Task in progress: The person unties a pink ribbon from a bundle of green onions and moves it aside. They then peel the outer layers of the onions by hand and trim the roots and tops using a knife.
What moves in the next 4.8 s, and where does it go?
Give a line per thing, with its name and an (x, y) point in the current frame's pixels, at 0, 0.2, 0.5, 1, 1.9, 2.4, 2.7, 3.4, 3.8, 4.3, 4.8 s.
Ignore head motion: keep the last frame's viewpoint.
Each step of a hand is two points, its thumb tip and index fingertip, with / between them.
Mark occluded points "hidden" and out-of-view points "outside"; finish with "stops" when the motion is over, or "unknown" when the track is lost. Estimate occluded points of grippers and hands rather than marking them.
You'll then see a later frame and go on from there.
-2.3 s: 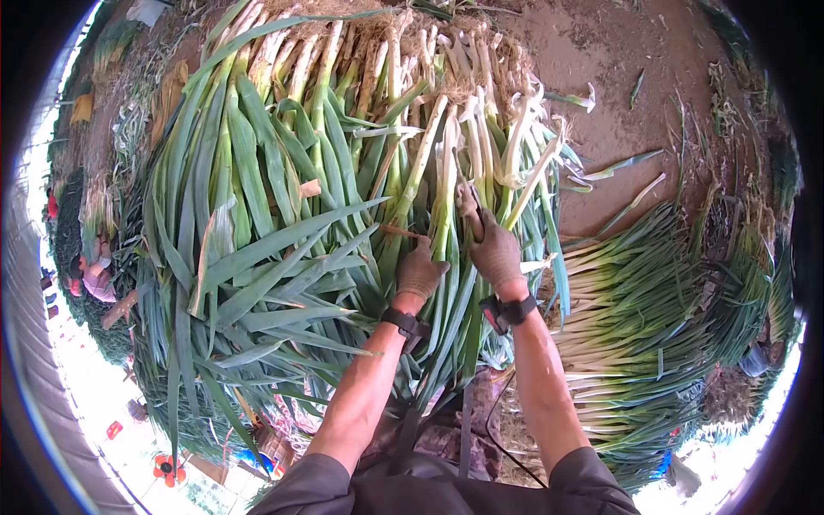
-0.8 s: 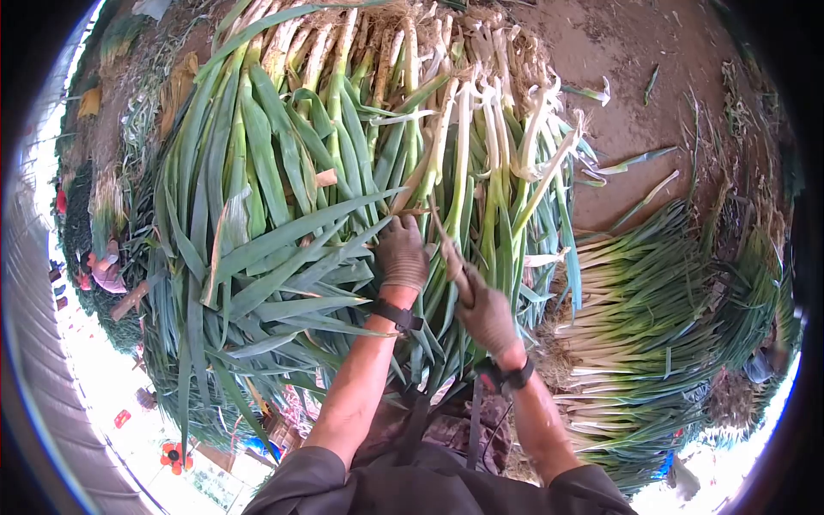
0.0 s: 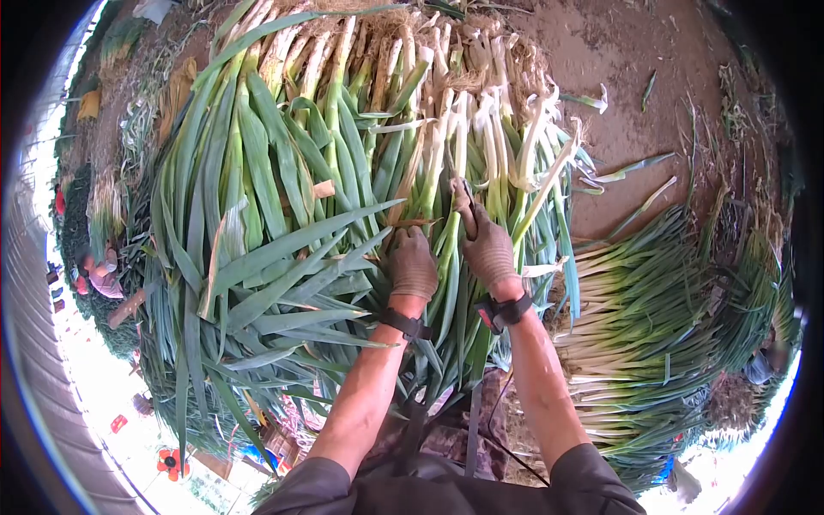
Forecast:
knife with wrapped handle: (461, 200) (458, 168) (470, 158) (473, 193) (480, 269) (464, 274) (471, 229) (464, 166) (497, 185) (515, 195) (461, 227)
green onion: (453, 221) (453, 221) (453, 221) (465, 219) (470, 207) (470, 207) hidden hidden hidden hidden hidden
green onion: (429, 196) (432, 194) (438, 194) (454, 208) hidden hidden hidden hidden hidden hidden hidden
green onion: hidden hidden hidden hidden (447, 188) (441, 196) (441, 197) (446, 197) (479, 204) (509, 208) (507, 228)
left hand: (425, 250)/(416, 236) (432, 252)/(419, 238) (438, 252)/(423, 236) (483, 279)/(472, 264) (451, 232)/(434, 215) (442, 229)/(429, 231) (442, 229)/(430, 232) (446, 231)/(434, 232) (482, 238)/(473, 238) (528, 256)/(516, 252) (398, 211)/(380, 191)
right hand: (466, 235)/(474, 208) (466, 205)/(472, 179) (473, 192)/(479, 176) (481, 236)/(487, 211) (488, 322)/(495, 285) (474, 317)/(482, 284) (476, 263)/(484, 233) (479, 205)/(482, 183) (501, 232)/(508, 210) (518, 236)/(522, 214) (474, 275)/(474, 239)

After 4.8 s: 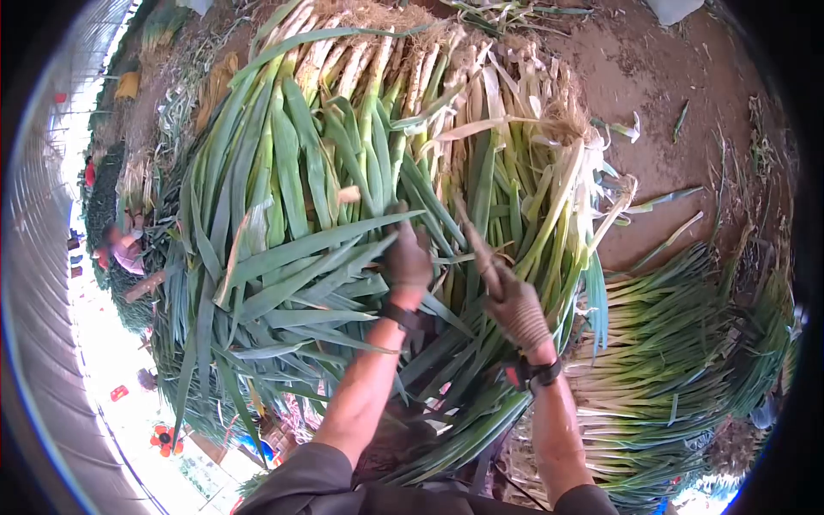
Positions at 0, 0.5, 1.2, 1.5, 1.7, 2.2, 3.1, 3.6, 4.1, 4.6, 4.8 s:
knife with wrapped handle: (479, 247) (492, 262) (470, 350) (458, 317) (452, 290) (434, 224) (501, 287) (483, 274) (500, 276) (513, 325) (506, 365)
green onion: (398, 161) (409, 162) (432, 267) (428, 269) (428, 264) (430, 265) (525, 269) (539, 234) stops
green onion: hidden hidden hidden hidden hidden hidden hidden (426, 176) (425, 178) (476, 256) (461, 282)
left hand: (420, 226)/(404, 204) (404, 199)/(396, 184) (450, 301)/(448, 291) (447, 299)/(446, 289) (445, 299)/(446, 290) (447, 301)/(449, 295) (515, 359)/(511, 341) (448, 254)/(417, 237) (427, 251)/(413, 235) (484, 378)/(476, 352) (477, 386)/(470, 367)
right hand: (487, 296)/(491, 260) (494, 317)/(502, 278) (485, 396)/(490, 358) (477, 360)/(480, 324) (469, 326)/(471, 290) (449, 260)/(452, 227) (504, 338)/(513, 302) (496, 330)/(503, 288) (498, 325)/(510, 286) (510, 376)/(524, 337) (508, 416)/(520, 376)

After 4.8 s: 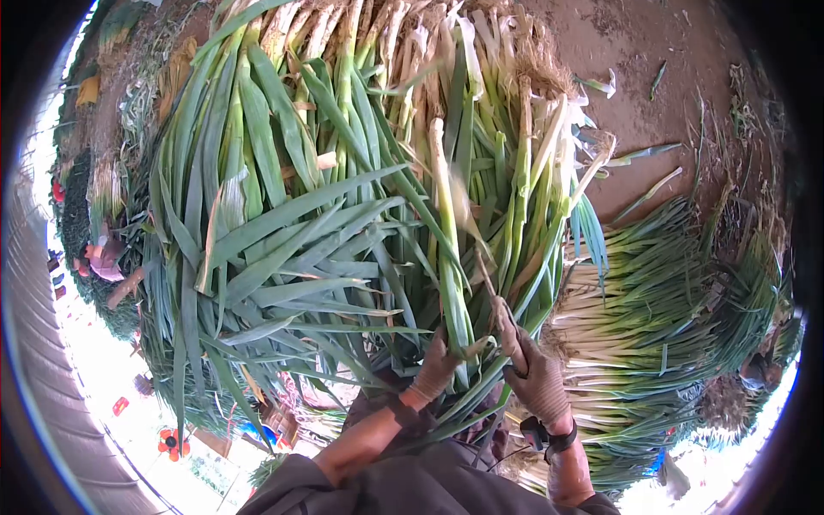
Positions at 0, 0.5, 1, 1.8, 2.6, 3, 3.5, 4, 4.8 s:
knife with wrapped handle: (502, 319) (476, 291) (459, 215) (464, 210) (515, 239) (501, 223) (460, 266) (497, 258) (498, 274)
green onion: (448, 238) (441, 236) (439, 231) (442, 228) (508, 194) (515, 189) stops
green onion: hidden hidden hidden hidden hidden hidden (432, 189) (435, 215) (467, 202)
left hand: (474, 344)/(464, 325) (450, 339)/(451, 330) (450, 340)/(448, 334) (445, 337)/(443, 324) (513, 321)/(505, 301) (469, 255)/(455, 242) (416, 257)/(379, 231) (437, 268)/(427, 253) (473, 248)/(464, 229)
right hand: (510, 372)/(517, 330) (483, 333)/(491, 296) (470, 252)/(474, 221) (477, 249)/(480, 219) (514, 292)/(524, 253) (501, 270)/(511, 232) (473, 314)/(476, 276) (497, 311)/(507, 272) (501, 325)/(512, 289)

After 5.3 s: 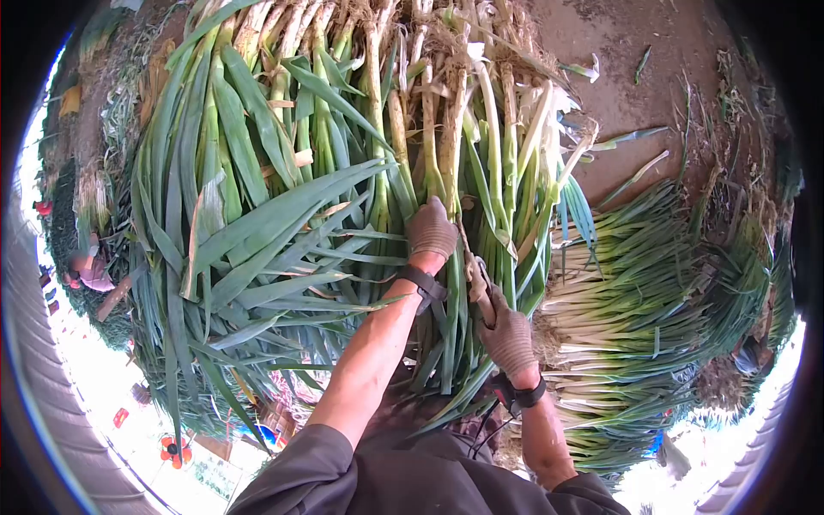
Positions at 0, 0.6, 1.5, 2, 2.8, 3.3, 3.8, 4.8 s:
knife with wrapped handle: (472, 273) (483, 215) (497, 145) (528, 153) (502, 225) (520, 181) (459, 261) (479, 335)
green onion: (452, 187) (455, 188) (473, 189) (473, 194) (477, 199) (500, 204) (515, 190) hidden
green onion: (434, 180) (434, 180) (434, 180) (434, 180) (434, 180) (434, 180) (431, 183) (440, 244)
left hand: (452, 220)/(437, 212) (467, 231)/(444, 222) (471, 230)/(453, 222) (472, 225)/(462, 215) (479, 218)/(466, 211) (521, 259)/(513, 252) (440, 223)/(424, 212) (467, 299)/(447, 281)
right hand: (483, 321)/(493, 287) (487, 254)/(497, 223) (491, 186)/(507, 164) (515, 177)/(526, 176) (500, 272)/(505, 249) (516, 225)/(520, 207) (465, 312)/(469, 280) (478, 390)/(486, 354)

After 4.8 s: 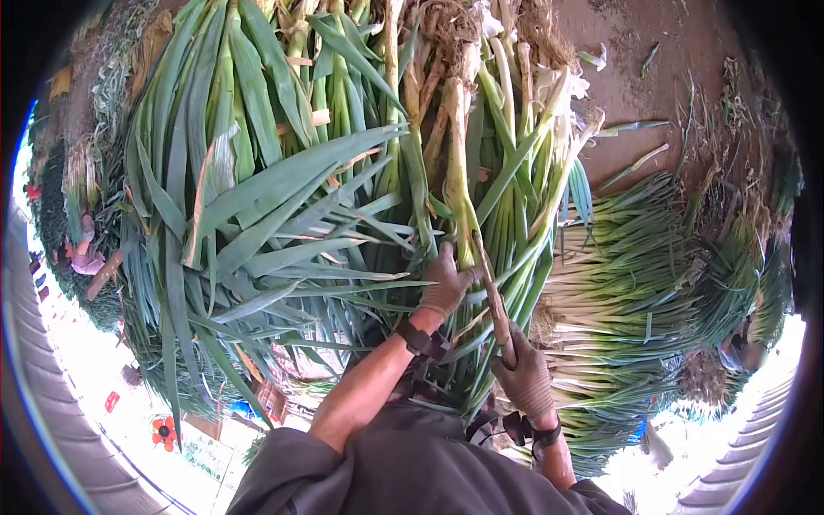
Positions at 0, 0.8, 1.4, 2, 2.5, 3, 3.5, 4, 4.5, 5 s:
knife with wrapped handle: (496, 306) (485, 265) (472, 189) (529, 167) (547, 233) (497, 234) (509, 251) (575, 268) (535, 311) (524, 310)
green onion: (460, 212) (454, 221) (457, 212) (517, 236) (541, 203) (533, 227) stops
green onion: (467, 135) (467, 135) (467, 135) (467, 135) (467, 135) (467, 135) (450, 171) (496, 200) (498, 225) (489, 218)
left hand: (482, 271)/(460, 252) (482, 270)/(455, 243) (478, 261)/(460, 245) (538, 304)/(512, 285) (542, 275)/(532, 259) (469, 188)/(459, 181) (467, 213)/(437, 210) (524, 221)/(502, 210) (499, 250)/(493, 237) (489, 233)/(482, 237)
right hand: (495, 362)/(503, 325) (489, 304)/(496, 272) (480, 227)/(484, 201) (528, 213)/(533, 186) (542, 287)/(548, 265) (507, 285)/(511, 249) (510, 297)/(516, 265) (558, 327)/(564, 289) (532, 361)/(543, 321) (530, 360)/(539, 322)

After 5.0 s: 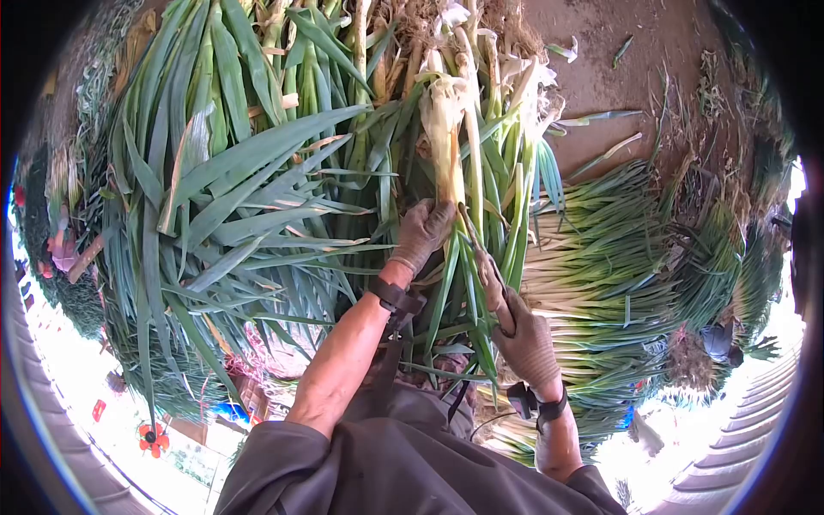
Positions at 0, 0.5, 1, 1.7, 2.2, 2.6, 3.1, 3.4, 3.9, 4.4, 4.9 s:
knife with wrapped handle: (487, 277) (473, 208) (459, 139) (501, 162) (513, 217) (488, 201) (509, 170) (500, 171) (431, 199) (464, 200) (464, 263)
green onion: (449, 191) (446, 185) (444, 171) (482, 177) (497, 193) (452, 165) (495, 184) (517, 169) (518, 189) stops
green onion: (360, 109) (360, 109) (360, 109) (360, 109) (360, 109) (360, 109) (360, 109) (360, 109) (363, 98) (395, 112) (430, 156)
left hand: (450, 204)/(445, 212) (440, 196)/(440, 201) (447, 195)/(441, 207) (473, 178)/(456, 171) outside (463, 185)/(445, 170) (500, 229)/(487, 214) (521, 263)/(515, 259) (381, 159)/(357, 136) (416, 187)/(391, 169) (431, 215)/(410, 189)
right hand: (497, 327)/(503, 288) (485, 249)/(489, 215) (469, 176)/(473, 159) (504, 206)/(507, 179) (507, 258)/(514, 228) (496, 246)/(500, 213) (508, 212)/(512, 184) (499, 214)/(503, 190) (451, 250)/(447, 208) (473, 257)/(476, 216) (470, 320)/(477, 281)

